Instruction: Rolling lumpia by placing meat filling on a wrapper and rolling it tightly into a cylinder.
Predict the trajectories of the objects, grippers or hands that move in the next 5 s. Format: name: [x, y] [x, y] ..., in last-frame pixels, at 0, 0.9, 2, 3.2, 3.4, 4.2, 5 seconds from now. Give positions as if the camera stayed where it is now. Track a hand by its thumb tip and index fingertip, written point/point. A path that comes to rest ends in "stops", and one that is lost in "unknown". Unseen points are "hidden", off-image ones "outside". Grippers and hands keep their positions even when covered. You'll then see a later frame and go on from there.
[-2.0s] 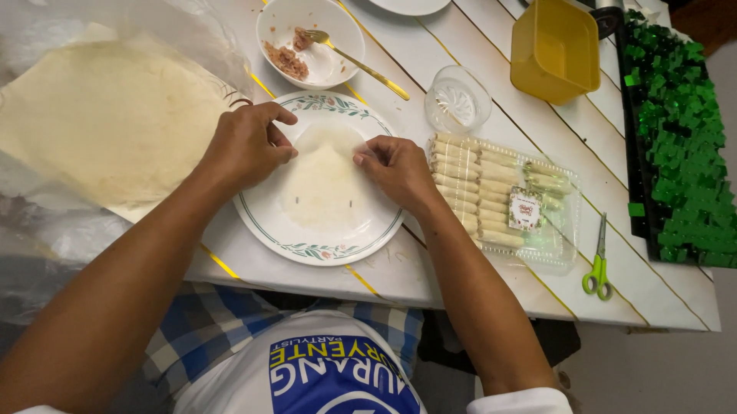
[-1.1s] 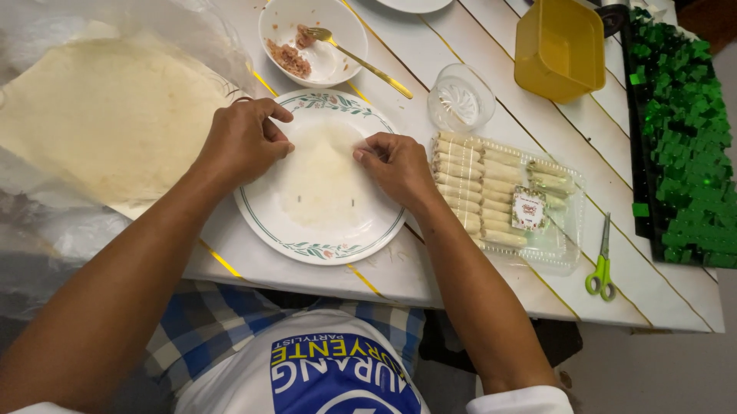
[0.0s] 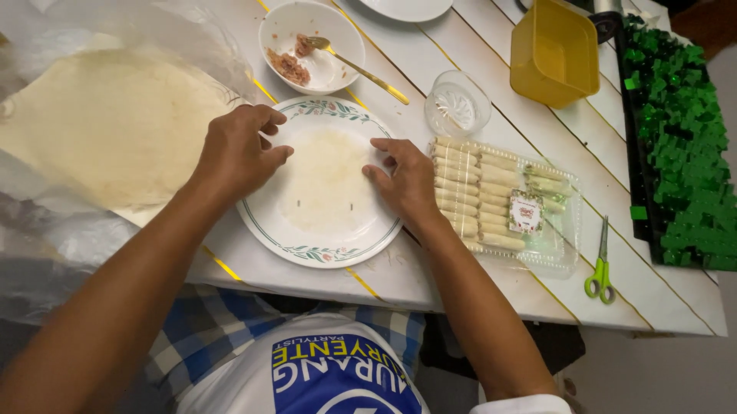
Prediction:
gold fork: [356, 68] [343, 62] [347, 62] [346, 61] [344, 62] [335, 56] [333, 56]
left hand: [279, 152]/[280, 119] [290, 232]/[276, 216] [280, 224]/[268, 207] [270, 223]/[255, 210] [274, 222]/[261, 204] stops
right hand: [372, 166]/[377, 142] [368, 103]/[364, 82] [379, 79]/[354, 68] [367, 85]/[347, 63] [368, 81]/[352, 64] [361, 74]/[341, 63] [355, 71]/[338, 60]

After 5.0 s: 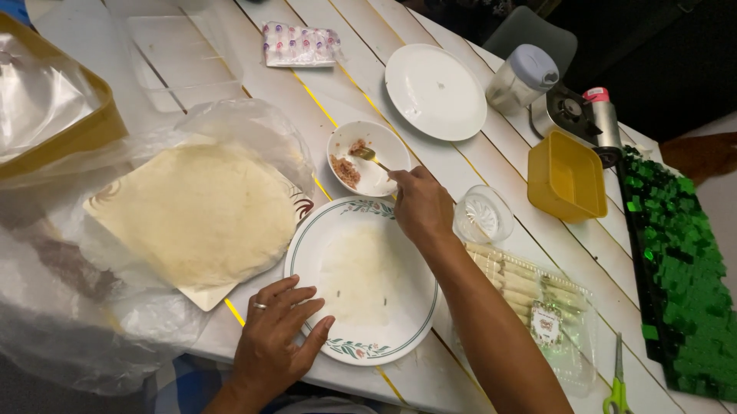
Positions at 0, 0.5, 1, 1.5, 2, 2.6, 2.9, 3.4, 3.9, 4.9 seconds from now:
gold fork: [387, 170] [394, 175] [421, 305] [418, 349] [431, 338] [401, 186] [389, 177] stops
small lump of meat filling: [357, 147] [361, 144] [383, 271] [384, 308] [365, 304] [361, 301] [361, 301] [361, 301] [357, 298] [364, 299]
left hand: [330, 319]/[322, 305] [327, 318]/[319, 303] [326, 304]/[319, 281] [376, 313]/[386, 306] [358, 306]/[365, 287] [345, 314]/[359, 297] [344, 310]/[352, 291] [337, 310]/[346, 289] [338, 311]/[343, 287] [321, 278]/[337, 250]
right hand: [405, 187]/[391, 174] [413, 200]/[400, 182] [447, 338]/[436, 320] [446, 384]/[434, 364] [463, 377]/[455, 361] [423, 209]/[412, 194] [413, 197]/[402, 184] [373, 306]/[368, 274] [356, 301]/[357, 288] [435, 279]/[427, 259]

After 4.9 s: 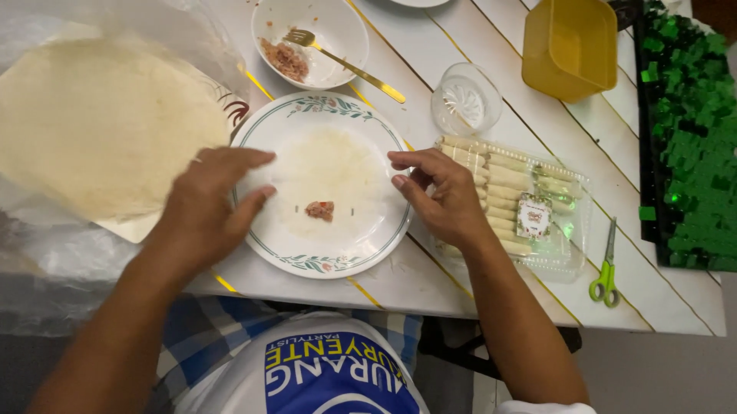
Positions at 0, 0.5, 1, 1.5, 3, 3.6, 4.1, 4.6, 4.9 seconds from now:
small lump of meat filling: [320, 210] [320, 210] [318, 211] [303, 208] [311, 210] stops
left hand: [261, 192]/[272, 156] [295, 230]/[306, 191] [291, 228]/[301, 185] [292, 229]/[299, 196] [302, 212]/[305, 205] [303, 207]/[307, 206] [303, 209]/[307, 208] stops
right hand: [400, 178]/[390, 155] [403, 174]/[394, 153] [316, 218]/[314, 199] [303, 213]/[302, 201] [315, 214]/[312, 200] [322, 215]/[318, 206] [315, 218]/[313, 205] [321, 219]/[315, 208] [320, 215]/[316, 210]

